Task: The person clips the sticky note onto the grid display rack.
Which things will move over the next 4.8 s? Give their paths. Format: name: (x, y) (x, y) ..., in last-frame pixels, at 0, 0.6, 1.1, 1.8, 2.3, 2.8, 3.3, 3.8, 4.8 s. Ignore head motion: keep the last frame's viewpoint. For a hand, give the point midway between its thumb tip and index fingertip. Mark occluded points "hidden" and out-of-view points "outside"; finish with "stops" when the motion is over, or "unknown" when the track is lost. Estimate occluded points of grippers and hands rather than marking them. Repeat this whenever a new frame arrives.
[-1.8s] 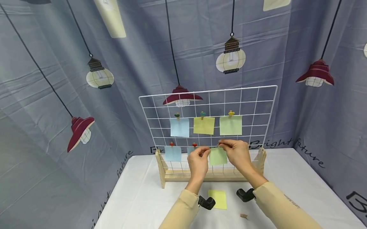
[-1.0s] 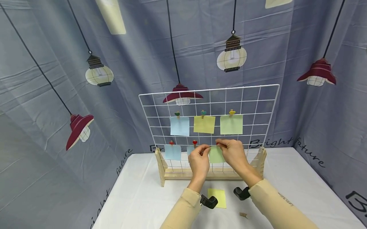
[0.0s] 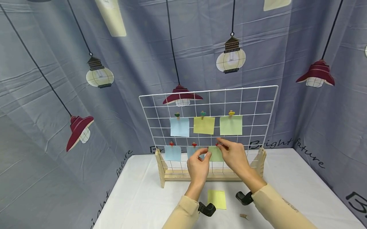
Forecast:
yellow sticky note: (217, 199) (217, 199) (217, 199) (217, 199) (217, 199) (217, 199) (217, 199) (218, 200) (211, 192)
left hand: (214, 151) (214, 156) (211, 162) (204, 170) (206, 179) (211, 185) (214, 190) (215, 193) (207, 185)
right hand: (222, 142) (224, 150) (225, 160) (240, 168) (243, 174) (244, 176) (245, 177) (246, 179) (245, 191)

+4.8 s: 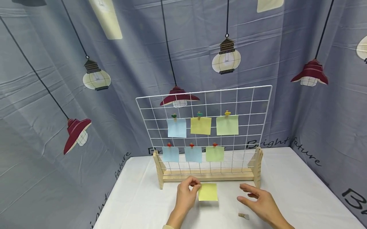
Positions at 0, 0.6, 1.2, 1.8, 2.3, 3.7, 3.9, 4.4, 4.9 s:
yellow sticky note: (208, 192) (208, 189) (209, 188) (210, 187) (212, 184) (234, 168) (235, 165) (238, 158) (239, 156)
wooden clip with pale decoration: (243, 216) (243, 216) (243, 216) (243, 216) (248, 202) (240, 156) (241, 155) (240, 147) (240, 145)
left hand: (206, 185) (205, 181) (205, 180) (206, 180) (209, 176) (231, 160) (232, 158) (235, 150) (235, 148)
right hand: (243, 191) (246, 200) (247, 211) (249, 216) (254, 203) (246, 154) (247, 152) (247, 145) (245, 143)

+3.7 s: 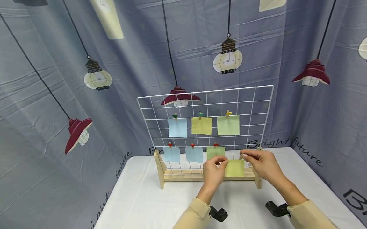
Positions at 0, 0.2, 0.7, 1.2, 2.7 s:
yellow sticky note: (235, 169) (236, 166) (239, 158) (240, 156) (238, 154)
wooden clip with pale decoration: (241, 156) (242, 155) (241, 147) (241, 145) (239, 145)
left hand: (232, 160) (233, 158) (236, 150) stops
right hand: (247, 154) (248, 152) (248, 145) (246, 143) (244, 142)

